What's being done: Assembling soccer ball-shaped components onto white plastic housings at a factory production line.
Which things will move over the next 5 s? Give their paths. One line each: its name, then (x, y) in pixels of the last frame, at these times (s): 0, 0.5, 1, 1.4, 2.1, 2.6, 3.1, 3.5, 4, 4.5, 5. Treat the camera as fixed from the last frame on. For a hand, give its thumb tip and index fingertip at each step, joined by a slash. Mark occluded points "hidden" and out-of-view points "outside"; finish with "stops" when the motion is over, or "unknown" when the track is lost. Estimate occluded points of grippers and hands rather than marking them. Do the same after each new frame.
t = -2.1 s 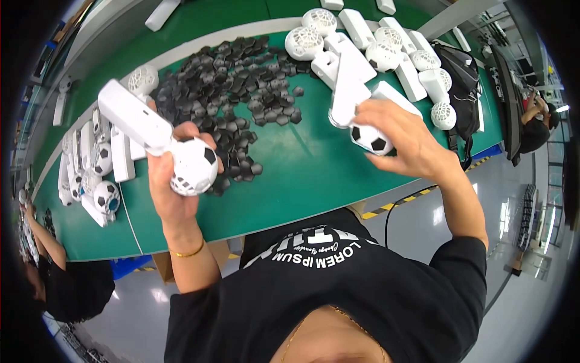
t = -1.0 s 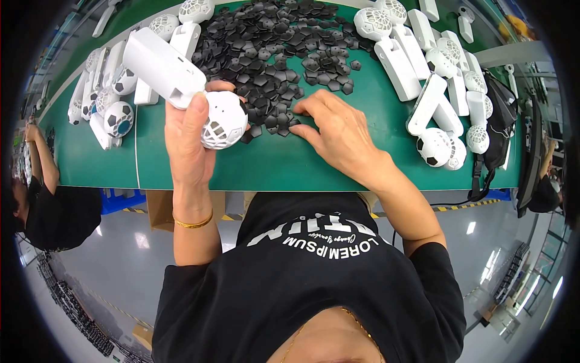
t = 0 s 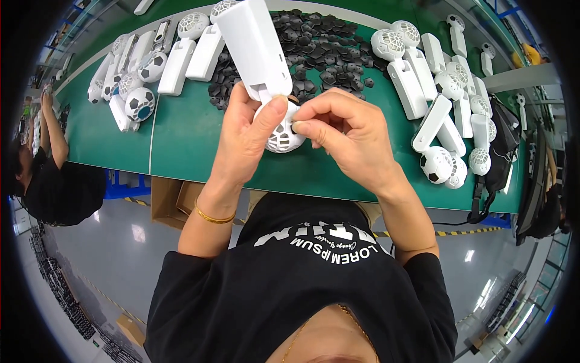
white soccer-ball handheld fan: (267, 83) (263, 86) (261, 88) (264, 91) (211, 93) (237, 88) (239, 93) (227, 87) (221, 77) (233, 73) (254, 78)
black pentagon piece: (295, 125) (286, 130) (288, 128) (277, 137) (234, 123) (261, 104) (262, 113) (252, 114) (236, 95) (244, 79) (263, 63)
black pentagon piece: hidden hidden hidden hidden (296, 133) (288, 138) (275, 142) (264, 139) (253, 121) (263, 104) (292, 78)
black pentagon piece: hidden hidden hidden hidden hidden hidden hidden hidden hidden (299, 77) (291, 115)
left hand: (279, 98)/(276, 82) (275, 100)/(267, 81) (273, 100)/(264, 80) (268, 100)/(268, 84) (204, 100)/(223, 89) (225, 90)/(250, 81) (232, 102)/(252, 91) (225, 97)/(235, 79) (210, 83)/(236, 75) (217, 73)/(251, 68) (237, 65)/(280, 60)
right hand: (299, 129)/(301, 118) (288, 125)/(298, 120) (289, 125)/(304, 125) (283, 131)/(299, 120) (304, 131)/(305, 121) (293, 143)/(288, 118) (277, 139)/(291, 129) (294, 112)/(297, 103) (308, 77)/(303, 72) (314, 80)/(307, 73) (300, 116)/(303, 106)

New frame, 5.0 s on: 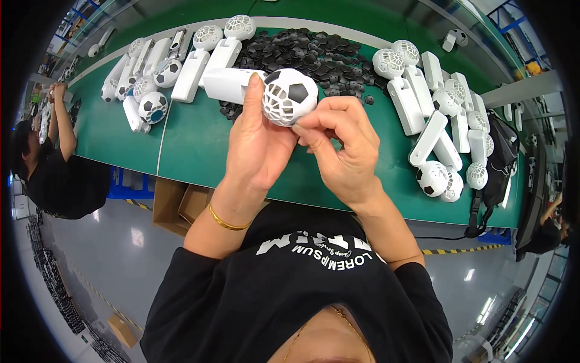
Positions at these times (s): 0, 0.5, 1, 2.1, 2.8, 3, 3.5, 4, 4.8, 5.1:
white soccer-ball handheld fan: (263, 91) (260, 97) (254, 117) (247, 135) (277, 124) (285, 130) (279, 134) (359, 81) hidden hidden
white soccer-ball handheld fan: (429, 152) (429, 152) (429, 152) (429, 152) (429, 152) (429, 152) (429, 152) (429, 152) (418, 140) (285, 106)
black pentagon piece: (297, 93) (291, 90) (265, 122) hidden hidden hidden hidden hidden hidden hidden
black pentagon piece: (295, 126) (294, 120) (271, 152) (259, 107) (271, 79) (280, 82) (275, 86) (355, 40) hidden hidden
black pentagon piece: hidden hidden hidden hidden (297, 104) (295, 107) (283, 114) (344, 69) hidden hidden
left hand: (249, 78)/(287, 76) (244, 83)/(282, 79) (218, 113)/(267, 96) (279, 142)/(246, 80) (292, 117)/(256, 73) (300, 121)/(263, 74) (295, 125)/(257, 78) (348, 77)/(341, 17) (335, 9)/outside (281, 128)/(299, 123)
right hand: (303, 128)/(307, 118) (295, 121)/(307, 114) (272, 150)/(278, 97) (307, 89)/(314, 83) (303, 105)/(299, 94) (301, 108)/(301, 101) (288, 108)/(298, 79) (355, 92)/(384, 55) (410, 178)/(429, 149) (298, 154)/(302, 119)

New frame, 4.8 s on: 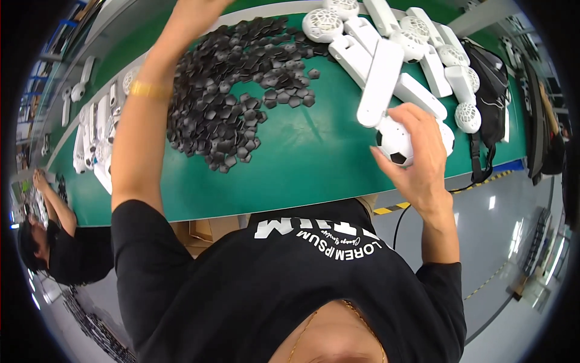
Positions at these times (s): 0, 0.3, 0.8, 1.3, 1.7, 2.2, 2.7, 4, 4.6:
white soccer-ball handheld fan: (382, 102) (218, 125) (180, 143) (190, 132) (194, 141) (203, 160) (183, 157) (180, 156) (185, 162)
black pentagon piece: hidden hidden (248, 115) (228, 139) (227, 158) (229, 175) (210, 165) (200, 143) (204, 149)
left hand: outside (218, 153)/(240, 135) (174, 162)/(192, 132) (185, 150)/(203, 127) (191, 154)/(208, 129) (212, 163)/(219, 139) (184, 158)/(201, 139) (177, 151)/(201, 133) (178, 158)/(204, 138)
right hand: (384, 148)/(394, 113) (247, 169)/(226, 142) (259, 115)/(252, 104) (235, 138)/(225, 131) (231, 159)/(230, 148) (230, 173)/(232, 160) (243, 113)/(237, 102) (222, 157)/(231, 152) (225, 160)/(237, 155)

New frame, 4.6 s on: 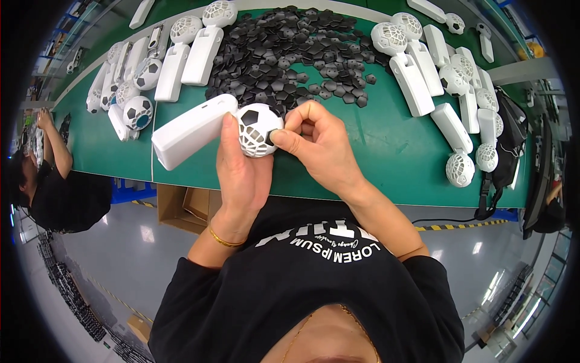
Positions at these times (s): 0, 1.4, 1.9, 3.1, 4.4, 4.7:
white soccer-ball handheld fan: (222, 125) (222, 114) (220, 119) (264, 187) (283, 132) (289, 72)
black pentagon piece: (272, 138) (261, 97) (250, 96) hidden hidden hidden
black pentagon piece: hidden (267, 128) (261, 127) (276, 153) (280, 73) (291, 13)
black pentagon piece: hidden hidden hidden hidden (298, 98) (306, 39)
left hand: (220, 118)/(251, 106) (213, 93)/(257, 80) (210, 100)/(251, 82) (281, 194)/(284, 127) (302, 112)/(303, 94) (315, 54)/(306, 38)
right hand: (272, 134)/(285, 133) (271, 131)/(282, 122) (265, 127)/(279, 119) (302, 115)/(300, 97) (301, 98)/(309, 89) (312, 39)/(324, 30)

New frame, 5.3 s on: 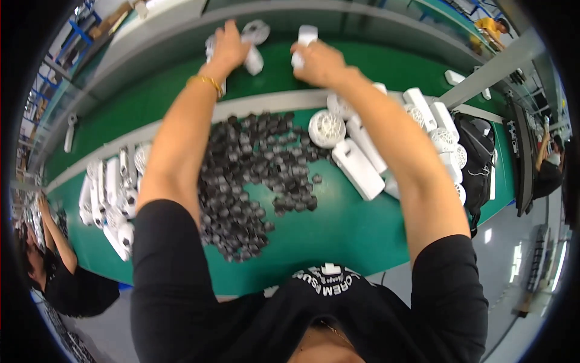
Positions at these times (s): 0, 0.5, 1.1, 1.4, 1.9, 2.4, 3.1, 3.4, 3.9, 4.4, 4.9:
white soccer-ball handheld fan: (252, 47) (329, 97) stops
white soccer-ball handheld fan: (304, 45) (244, 165) (201, 238) (200, 239) (201, 237) (207, 237) (210, 247) (199, 243) (201, 243) (204, 243) (200, 246)
black pentagon piece: hidden hidden hidden hidden hidden (241, 258) (244, 268) (231, 261) (227, 253) (227, 245) (226, 245)
left hand: (248, 39)/(231, 19) (189, 116)/(254, 98) (194, 255)/(202, 223) (199, 252)/(203, 224) (206, 249)/(205, 220) (222, 252)/(216, 227) (225, 259)/(216, 237) (210, 257)/(210, 231) (203, 251)/(213, 229) (204, 246)/(223, 233) (200, 251)/(218, 235)
right hand: (299, 71)/(295, 49) (261, 178)/(242, 143) (262, 199)/(260, 189) (258, 198)/(259, 190) (270, 197)/(264, 193) (242, 258)/(240, 250) (243, 267)/(248, 257) (279, 216)/(277, 205) (285, 205)/(277, 198) (252, 269)/(249, 263) (246, 262)/(250, 254)

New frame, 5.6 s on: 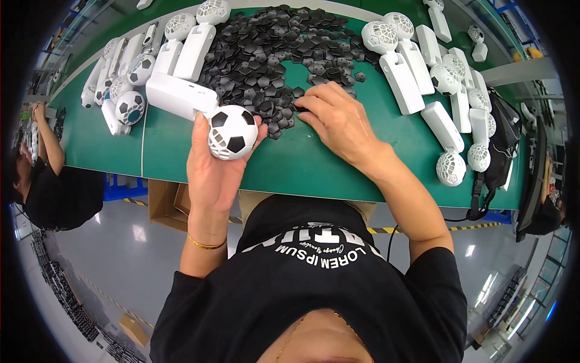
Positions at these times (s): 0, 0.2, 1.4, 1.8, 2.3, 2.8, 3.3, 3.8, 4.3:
white soccer-ball handheld fan: (205, 111) (207, 106) (219, 109) (218, 114) (222, 115) (246, 119) (279, 149) (274, 143) (290, 141)
black pentagon piece: (236, 143) (237, 136) (244, 98) (239, 102) (247, 98) (258, 117) hidden hidden hidden
black pentagon piece: (298, 106) (296, 102) (256, 131) (257, 129) (257, 126) (265, 149) (289, 139) (269, 91) (293, 82)
black pentagon piece: hidden hidden hidden hidden hidden hidden hidden (337, 94) (316, 116)
left hand: (193, 116)/(228, 105) (195, 110)/(233, 101) (198, 100)/(241, 80) (203, 103)/(240, 85) (207, 102)/(246, 85) (217, 118)/(263, 104) (293, 160)/(270, 84) (296, 133)/(254, 81) (312, 126)/(272, 77)
right hand: (305, 114)/(304, 102) (304, 110)/(302, 99) (257, 130)/(277, 120) (257, 130)/(273, 119) (261, 127)/(277, 116) (269, 148)/(262, 88) (326, 108)/(321, 92) (341, 97)/(347, 93) (321, 120)/(323, 109)

